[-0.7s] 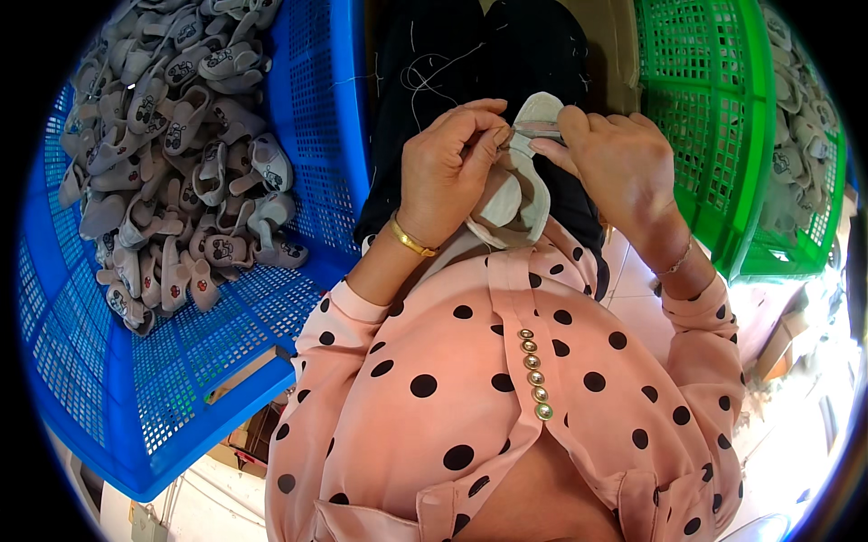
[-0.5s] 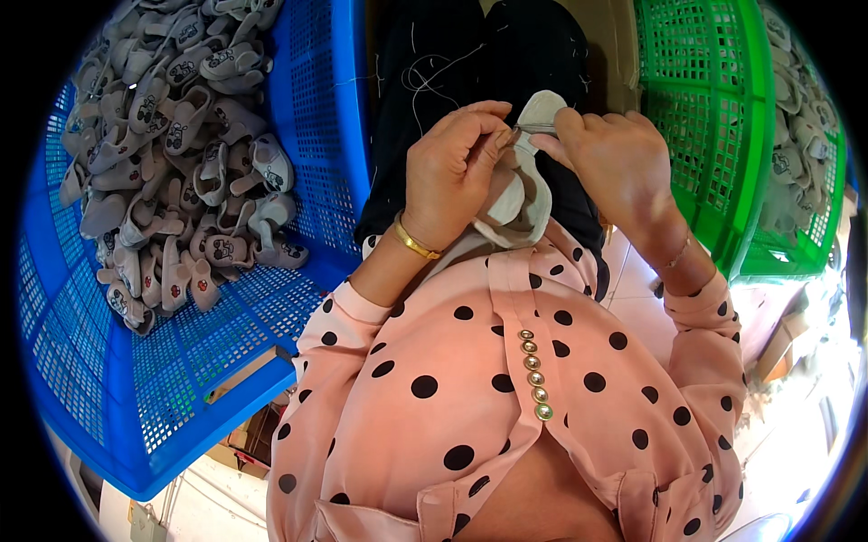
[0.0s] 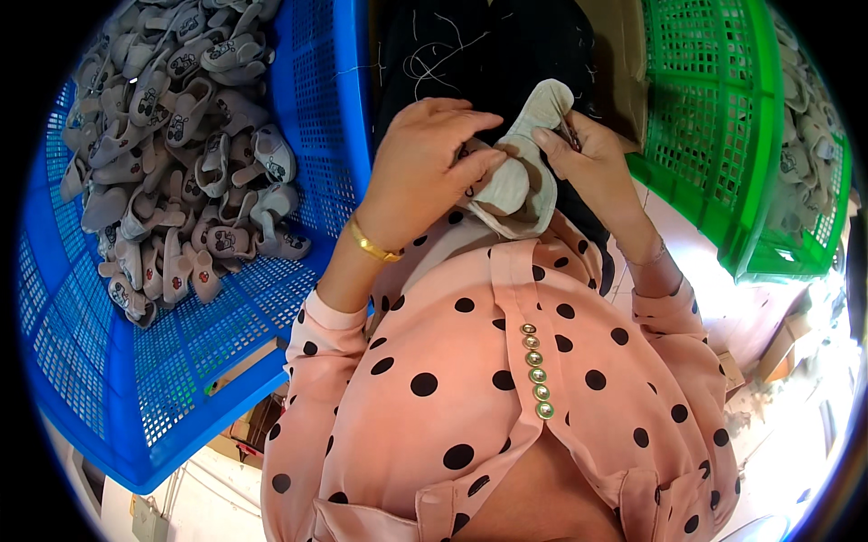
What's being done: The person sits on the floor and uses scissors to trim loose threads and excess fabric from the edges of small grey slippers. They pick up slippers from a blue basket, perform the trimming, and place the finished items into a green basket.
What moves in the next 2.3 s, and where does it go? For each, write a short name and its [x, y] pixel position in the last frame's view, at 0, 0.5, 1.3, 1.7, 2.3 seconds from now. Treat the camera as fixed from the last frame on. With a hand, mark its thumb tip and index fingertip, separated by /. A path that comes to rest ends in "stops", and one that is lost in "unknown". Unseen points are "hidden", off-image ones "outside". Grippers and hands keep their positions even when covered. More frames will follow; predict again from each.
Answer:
small grey slipper with strap: [513, 183] [499, 215] [502, 223] [486, 192] [533, 185]
small metal thread scissors: [570, 131] [573, 142] [568, 138] [591, 118] [609, 158]
left hand: [491, 148]/[491, 117] [504, 182]/[497, 185] [502, 193]/[491, 202] [466, 150]/[458, 170] [499, 200]/[488, 201]
right hand: [535, 132]/[544, 142] [540, 159]/[551, 149] [534, 145]/[546, 135] [559, 120]/[574, 115] [596, 169]/[600, 140]

